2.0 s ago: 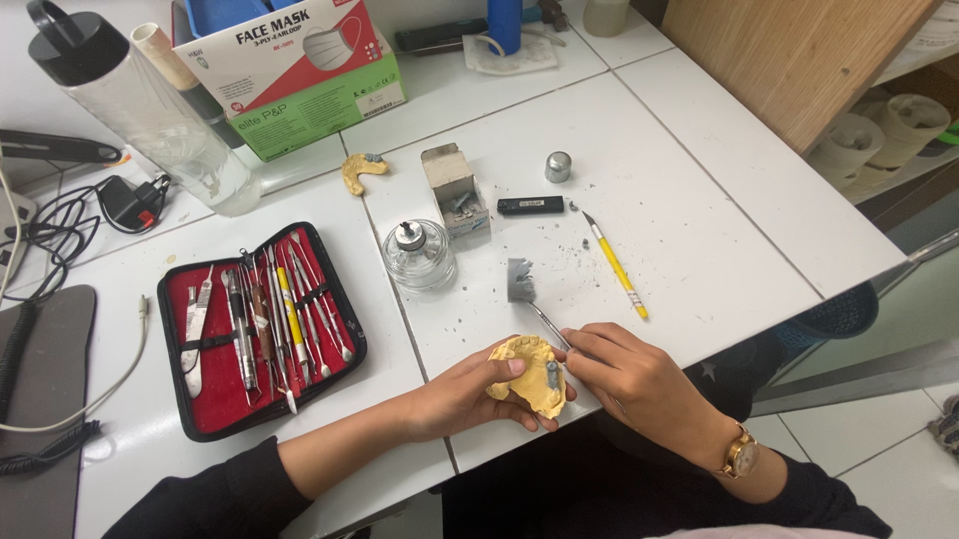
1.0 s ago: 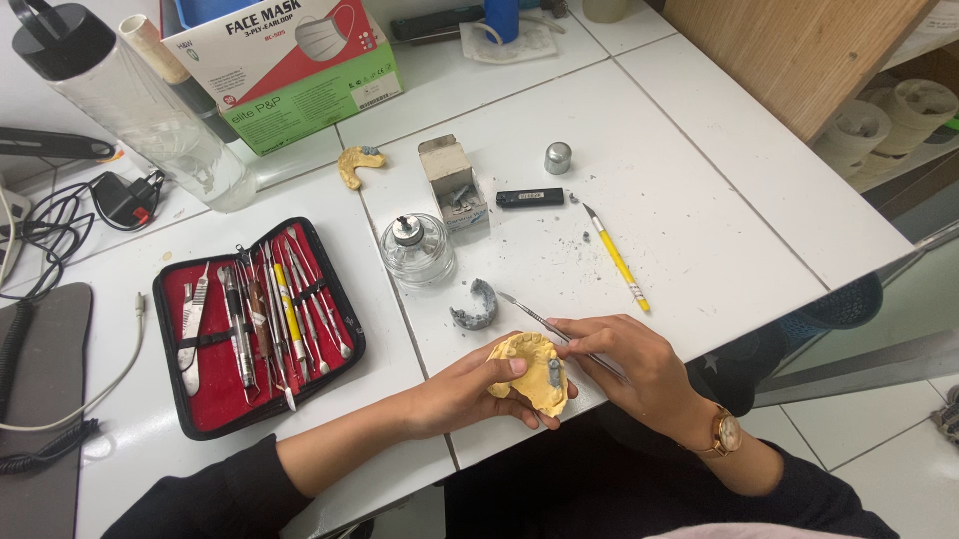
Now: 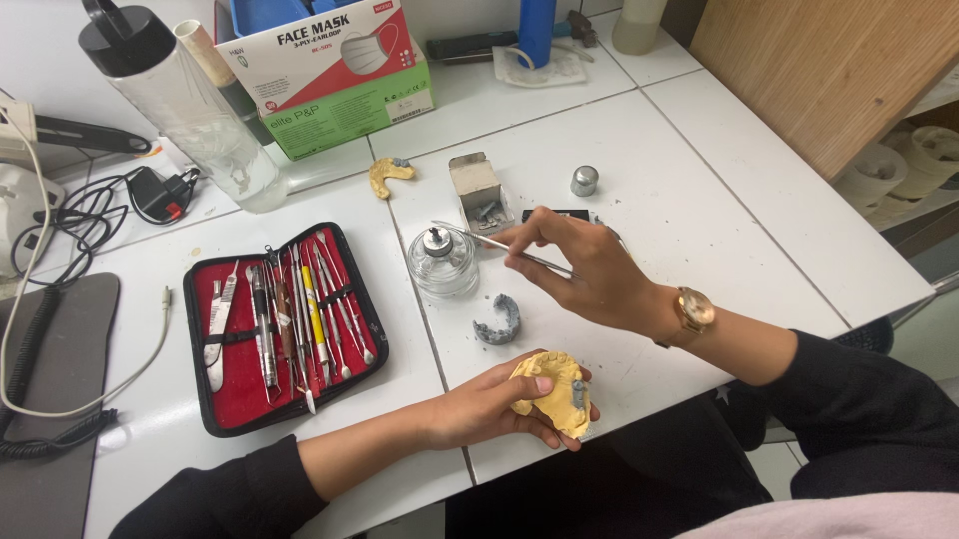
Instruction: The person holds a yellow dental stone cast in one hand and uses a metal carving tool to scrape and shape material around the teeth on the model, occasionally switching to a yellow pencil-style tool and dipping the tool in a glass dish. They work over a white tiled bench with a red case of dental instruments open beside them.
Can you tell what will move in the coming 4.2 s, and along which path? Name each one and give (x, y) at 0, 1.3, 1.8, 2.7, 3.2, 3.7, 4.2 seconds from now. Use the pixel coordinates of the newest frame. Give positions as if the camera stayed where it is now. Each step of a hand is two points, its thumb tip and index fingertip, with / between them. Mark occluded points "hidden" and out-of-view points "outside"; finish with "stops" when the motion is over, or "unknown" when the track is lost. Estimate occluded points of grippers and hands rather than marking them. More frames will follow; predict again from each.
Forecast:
yellow dental stone cast: (554, 391) (556, 361) (558, 361) (564, 369) stops
metal carving tool: (506, 249) (663, 336) (665, 340) (685, 346) (685, 357) stops
left hand: (552, 376)/(589, 376) (536, 372)/(568, 326) (549, 395)/(566, 325) (563, 398)/(564, 357) stops
right hand: (510, 266)/(520, 250) (650, 344)/(643, 335) (636, 346)/(648, 334) (645, 341)/(665, 336) (638, 355)/(660, 346) stops

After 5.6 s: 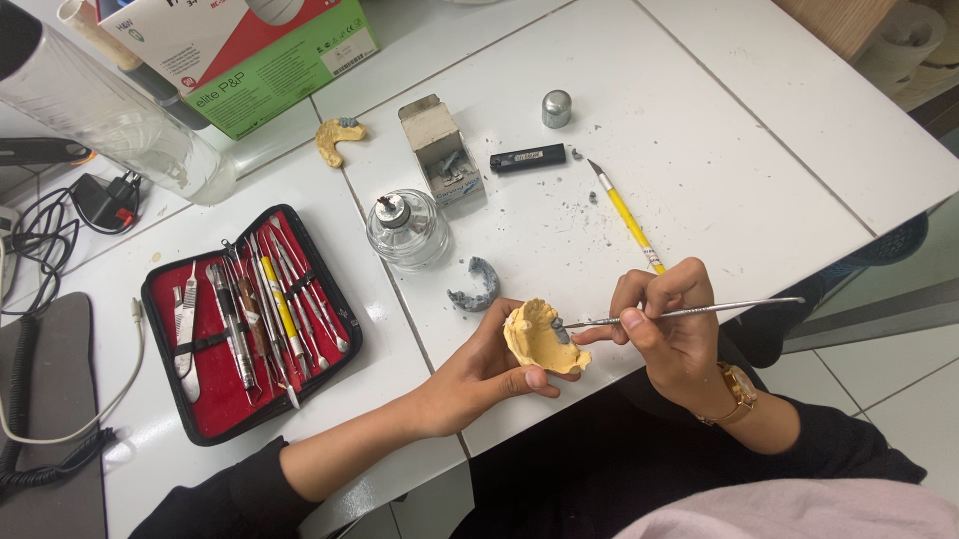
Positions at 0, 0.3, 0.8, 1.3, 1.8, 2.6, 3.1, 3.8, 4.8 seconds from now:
metal carving tool: (682, 311) (682, 314) (683, 314) (683, 315) (683, 316) (683, 315) (683, 317) (681, 322) (676, 330)
right hand: (629, 310)/(651, 300) (629, 311)/(652, 301) (629, 313)/(653, 302) (630, 312)/(653, 305) (634, 315)/(655, 306) (631, 314)/(652, 305) (630, 315)/(653, 308) (628, 321)/(651, 314) (621, 331)/(643, 321)

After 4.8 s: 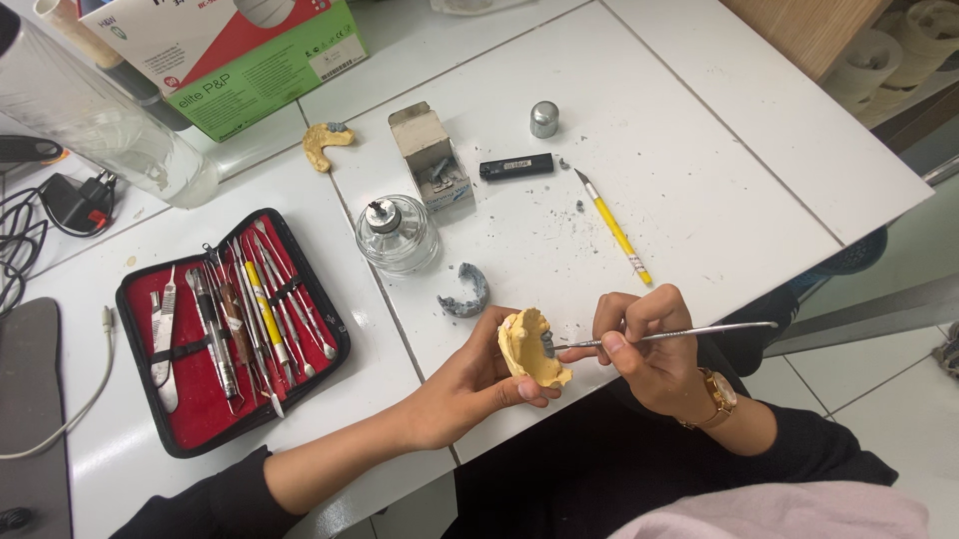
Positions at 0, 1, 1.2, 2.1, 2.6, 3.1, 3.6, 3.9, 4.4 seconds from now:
yellow dental stone cast: (530, 349) (530, 346) (524, 344) (499, 351) (500, 351) (498, 352) (497, 342) (497, 343) (501, 350)
metal carving tool: (662, 335) (666, 332) (679, 293) (448, 134) (450, 156) (448, 162) (450, 165) stops
left hand: (534, 381)/(538, 329) (530, 379)/(536, 326) (503, 345)/(535, 317) (516, 345)/(557, 328) (517, 348)/(551, 340) (515, 344)/(550, 341) (512, 337)/(549, 347) (518, 342)/(553, 353) (521, 347)/(554, 354)
right hand: (610, 336)/(631, 327) (619, 327)/(641, 317) (642, 295)/(660, 288) (448, 116)/(448, 121) (449, 148)/(459, 152) (448, 149)/(463, 155) (447, 151)/(463, 160) stops

